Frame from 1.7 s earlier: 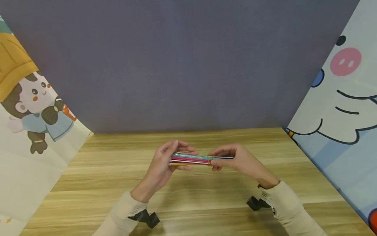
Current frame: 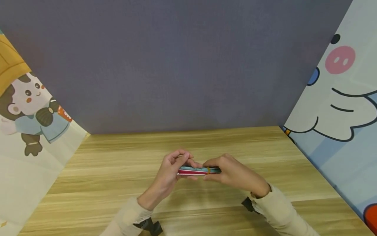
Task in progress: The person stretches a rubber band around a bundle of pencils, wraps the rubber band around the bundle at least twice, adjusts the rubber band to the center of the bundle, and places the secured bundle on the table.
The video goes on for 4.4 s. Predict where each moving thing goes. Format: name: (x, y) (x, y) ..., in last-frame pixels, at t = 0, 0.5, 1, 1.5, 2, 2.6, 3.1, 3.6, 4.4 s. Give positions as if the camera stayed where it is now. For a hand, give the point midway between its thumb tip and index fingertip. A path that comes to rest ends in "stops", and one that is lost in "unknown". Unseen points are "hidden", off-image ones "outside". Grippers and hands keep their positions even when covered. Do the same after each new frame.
bundle of colored pencils with rubber band: (199, 171) (199, 167) (198, 173) (198, 169) (198, 171) (200, 170) (204, 170) (202, 174) (201, 180)
left hand: (192, 158) (188, 154) (192, 158) (188, 154) (193, 158) (195, 175) (192, 171) (185, 180) (182, 184)
right hand: (203, 177) (204, 173) (196, 179) (204, 176) (200, 178) (208, 176) (215, 177) (216, 179) (222, 179)

